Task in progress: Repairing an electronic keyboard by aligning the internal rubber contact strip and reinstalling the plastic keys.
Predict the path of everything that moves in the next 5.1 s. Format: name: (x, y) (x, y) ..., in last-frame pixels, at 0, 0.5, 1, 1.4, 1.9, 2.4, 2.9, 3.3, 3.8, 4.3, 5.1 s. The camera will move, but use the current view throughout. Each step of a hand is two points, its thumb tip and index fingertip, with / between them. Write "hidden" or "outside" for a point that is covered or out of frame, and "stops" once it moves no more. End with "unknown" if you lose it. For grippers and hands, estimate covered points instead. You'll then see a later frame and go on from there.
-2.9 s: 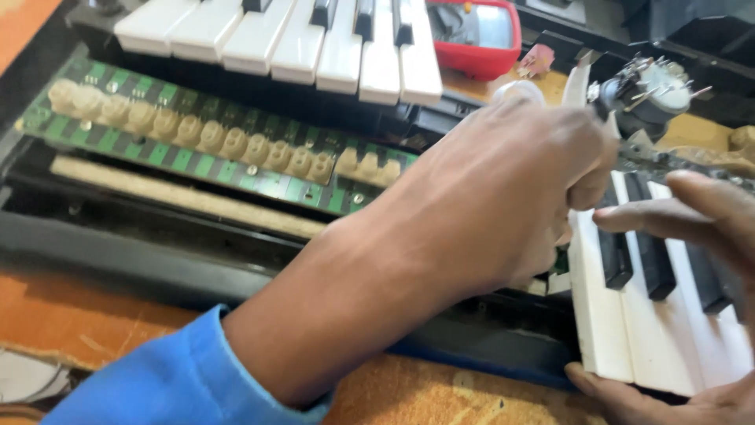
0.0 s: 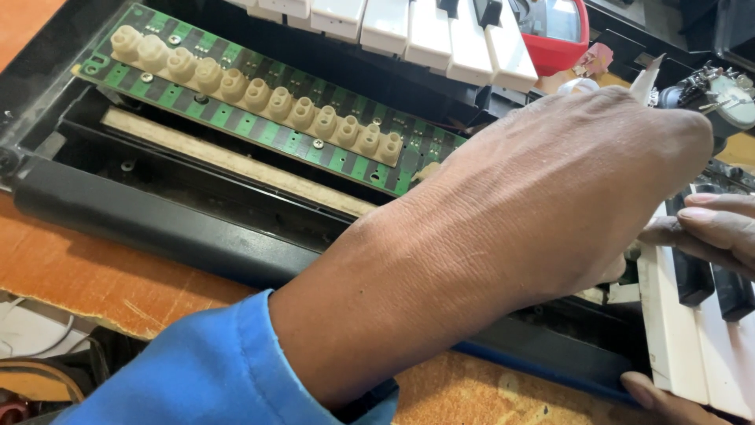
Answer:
beige rubber contact strip: (428, 172) (423, 185) (414, 198) (631, 247) (620, 246) (625, 244) (600, 236) (588, 232) (565, 234) (552, 220) (569, 234)
left hand: (618, 198)/(648, 190) (623, 217)/(635, 199) (591, 203)/(621, 230) (585, 217)/(625, 239) (584, 235)/(600, 250) (625, 232)/(621, 242) (581, 236)/(594, 251) (578, 204)/(573, 244) (560, 260)/(578, 217) (550, 316)/(507, 204) (569, 287)/(570, 224)

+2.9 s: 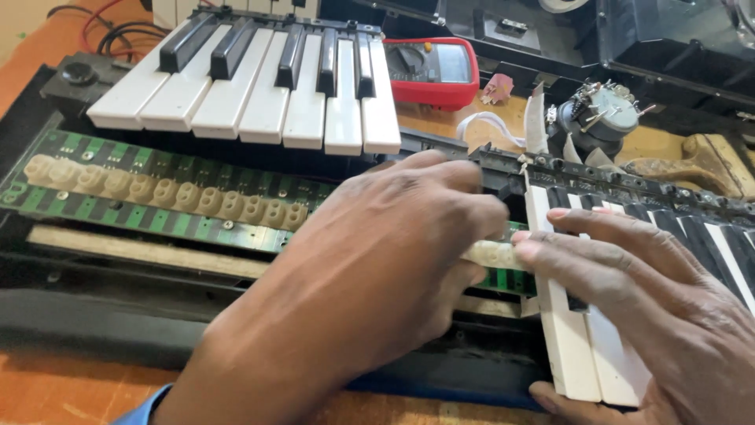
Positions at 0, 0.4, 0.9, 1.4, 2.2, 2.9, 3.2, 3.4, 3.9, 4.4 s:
beige rubber contact strip: (486, 254) (475, 252) (454, 258) (421, 254) (441, 263) (431, 263) (428, 261) (428, 260) (422, 257) (430, 260)
left hand: (460, 260)/(472, 271) (445, 234)/(451, 269) (431, 289)/(449, 245) (416, 344)/(374, 248) (432, 314)/(436, 255) (288, 268)/(331, 226) (306, 243)/(311, 230) (308, 239)/(313, 228) (517, 378)/(504, 280) (561, 355)/(538, 274)
right hand: (526, 389)/(519, 239) (530, 392)/(511, 255) (535, 400)/(516, 266) (548, 419)/(518, 269) (570, 327)/(515, 280) (567, 324)/(511, 283) (558, 327)/(510, 282) (559, 336)/(512, 281) (592, 411)/(567, 235) outside/(574, 229)

